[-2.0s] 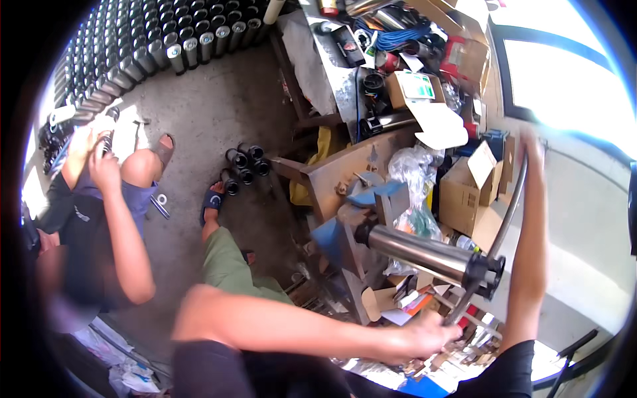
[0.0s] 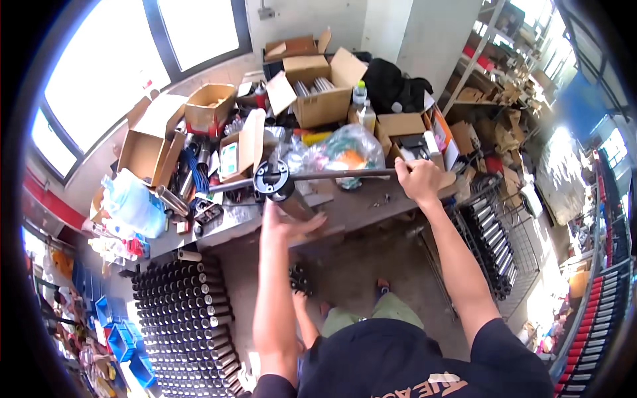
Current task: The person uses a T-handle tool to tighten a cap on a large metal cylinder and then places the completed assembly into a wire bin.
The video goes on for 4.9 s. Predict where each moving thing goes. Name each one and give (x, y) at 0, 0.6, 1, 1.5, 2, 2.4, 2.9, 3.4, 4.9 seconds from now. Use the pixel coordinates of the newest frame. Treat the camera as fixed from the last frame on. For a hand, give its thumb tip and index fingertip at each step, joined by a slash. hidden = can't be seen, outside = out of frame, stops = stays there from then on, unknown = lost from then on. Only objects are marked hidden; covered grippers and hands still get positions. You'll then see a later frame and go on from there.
steel cylinder with black end caps: (287, 199) (329, 206) (350, 192) (341, 230) (332, 216) (319, 231) (309, 236) (315, 233) (332, 226)
long metal rod: (323, 175) (374, 215) (356, 207) (360, 215) stops
left hand: (268, 182)/(273, 183) (317, 215)/(342, 194) (352, 216)/(362, 191) (321, 231)/(348, 224) (300, 237)/(323, 204) (291, 237)/(324, 211) (281, 244)/(316, 225) (282, 234)/(316, 218) (307, 227)/(337, 202)
right hand: (399, 160)/(405, 169) (396, 245)/(402, 263) (363, 238)/(366, 246) (385, 245)/(386, 251) (406, 261)/(409, 265) (400, 260)/(403, 263) (398, 266)/(401, 269) stops

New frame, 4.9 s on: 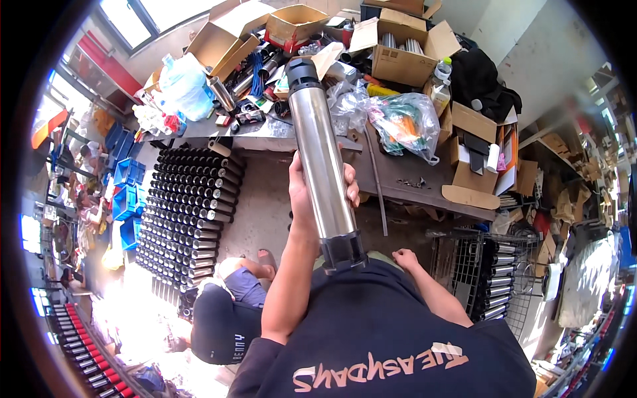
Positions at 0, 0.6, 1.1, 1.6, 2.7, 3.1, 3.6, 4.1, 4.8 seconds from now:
steel cylinder with black end caps: (322, 164) (308, 156) (333, 136) (306, 190) (315, 127) (316, 120) (321, 126) (314, 130) (314, 130)
long metal rod: (377, 181) (377, 181) (377, 181) (380, 164) (425, 126) (338, 133) (243, 152) (286, 150) (309, 83)
left hand: (297, 153)/(343, 144) (316, 205)/(335, 164) (341, 204)/(300, 157) (292, 180)/(321, 183) (332, 121)/(318, 112) (332, 129)/(315, 104) (325, 137)/(342, 111) (259, 261)/(266, 264) (253, 128)/(244, 135)
right hand: (392, 253)/(394, 255) (391, 260)/(394, 261) (386, 218)/(394, 214) (382, 213)/(385, 224) (430, 204)/(436, 211) (415, 242)/(435, 240) (265, 254)/(267, 274) (337, 108)/(344, 91) (376, 51)/(378, 44)

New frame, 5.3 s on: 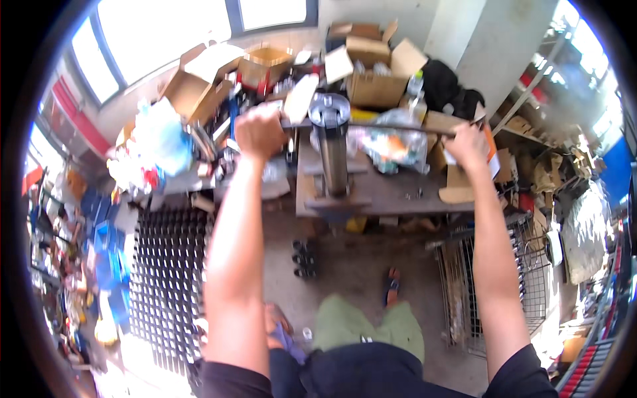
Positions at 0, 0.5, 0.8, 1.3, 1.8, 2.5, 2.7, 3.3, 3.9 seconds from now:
steel cylinder with black end caps: (332, 149) (332, 149) (332, 149) (309, 161) (366, 218) (363, 192) (362, 193) (321, 168) (319, 152)
long metal rod: (366, 124) (363, 122) (436, 153) (554, 121) (471, 177) (425, 193) (448, 185) (472, 100) (413, 101)
left hand: (288, 123)/(276, 119) (275, 104)/(266, 105) (277, 136)/(273, 117) (293, 181)/(288, 161) (334, 216)/(370, 227) (330, 185)/(372, 190) (333, 186)/(369, 189) (306, 159)/(324, 158) (306, 144)/(323, 146)
right hand: (445, 136)/(452, 133) (437, 151)/(449, 149) (437, 173)/(441, 172) (498, 166)/(502, 169) (419, 263)/(422, 272) (404, 256)/(408, 265) (420, 255)/(425, 268) (445, 223)/(452, 228) (452, 123)/(459, 124)

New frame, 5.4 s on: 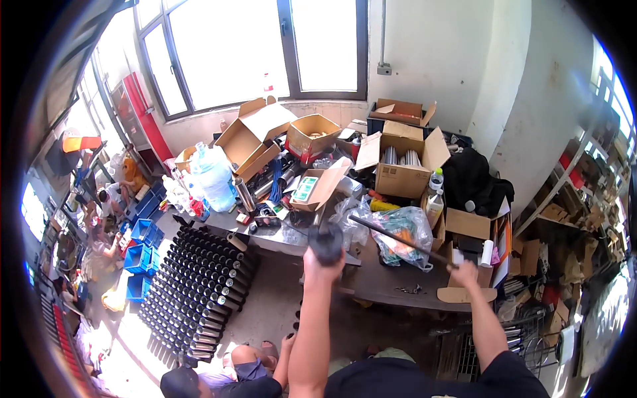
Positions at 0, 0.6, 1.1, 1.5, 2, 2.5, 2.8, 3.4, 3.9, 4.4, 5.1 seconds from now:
steel cylinder with black end caps: (325, 247) (344, 252) (333, 256) (334, 263) (337, 279) (335, 295) (319, 274) (331, 237) (328, 244) (337, 241) (342, 271)
long metal rod: (403, 241) (386, 279) (374, 290) (374, 290) (374, 286) (398, 277) (392, 256) (376, 208) (383, 198) (380, 202) (386, 294)
left hand: (319, 238)/(333, 238) (341, 268)/(359, 251) (329, 271)/(352, 257) (324, 260)/(349, 259) (325, 268)/(349, 276) (323, 287)/(344, 290) (312, 260)/(333, 266) (324, 228)/(339, 235) (324, 234)/(336, 243) (333, 229)/(343, 231) (331, 275)/(359, 269)
right hand: (452, 271)/(457, 273) (391, 311)/(390, 318) (414, 357)/(414, 364) (398, 334)/(407, 331) (386, 320)/(387, 328) (414, 339)/(417, 350) (421, 333)/(428, 341) (454, 237)/(457, 249) (445, 241)/(446, 253) (445, 234)/(442, 239) (421, 341)/(417, 357)

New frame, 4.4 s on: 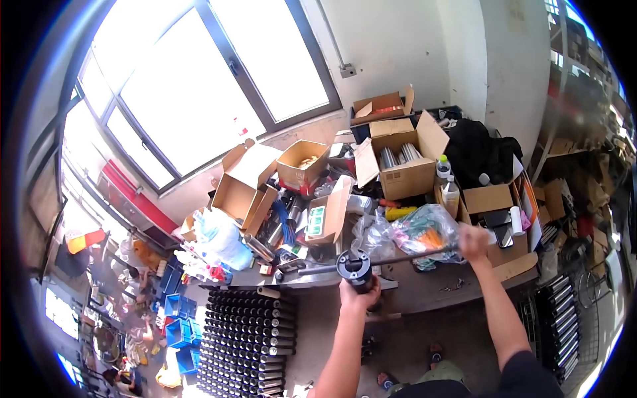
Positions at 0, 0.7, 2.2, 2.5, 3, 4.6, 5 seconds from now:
steel cylinder with black end caps: (359, 278) (374, 320) (349, 277) (348, 272) (367, 286) (367, 286) (377, 325)
long metal rod: (388, 261) (430, 324) (404, 277) (359, 248) (369, 254) (371, 255) (451, 249)
left hand: (351, 266)/(361, 264) (365, 327)/(390, 308) (334, 273)/(348, 271) (338, 279)/(348, 272) (331, 300)/(317, 308) (338, 298)/(348, 298) (355, 312)/(367, 299)
right hand: (463, 230)/(462, 234) (475, 333)/(476, 349) (472, 259)/(484, 257) (404, 198)/(416, 202) (391, 176)/(395, 179) (395, 200)/(400, 203) (492, 224)/(500, 233)

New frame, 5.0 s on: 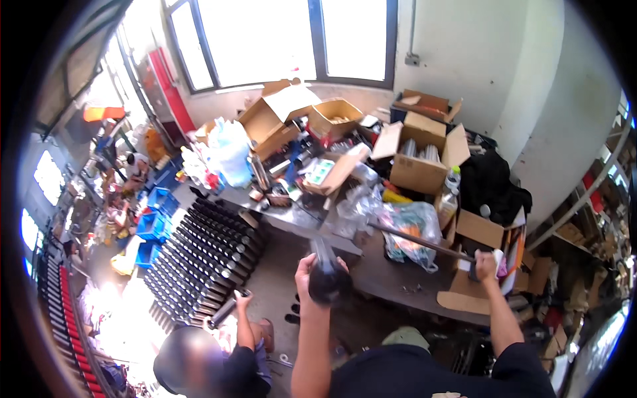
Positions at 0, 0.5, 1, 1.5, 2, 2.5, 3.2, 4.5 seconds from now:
steel cylinder with black end caps: (326, 273) (339, 249) (350, 261) (330, 280) (323, 261) (326, 263) (317, 265) (322, 269)
long metal rod: (423, 242) (382, 278) (385, 273) (374, 282) (374, 282) (374, 282) (374, 282) (380, 274)
left hand: (314, 252)/(331, 247) (337, 258)/(358, 254) (339, 281)/(354, 257) (317, 278)/(347, 274) (312, 271)/(328, 258) (307, 266)/(340, 249) (297, 260)/(333, 250) (300, 261)/(337, 263)
right hand: (474, 255)/(477, 268) (394, 314)/(397, 329) (384, 301)/(382, 312) (406, 316)/(406, 325) (420, 323)/(416, 332) (421, 323)/(419, 331) (402, 319)/(404, 323) (395, 297)/(396, 308)

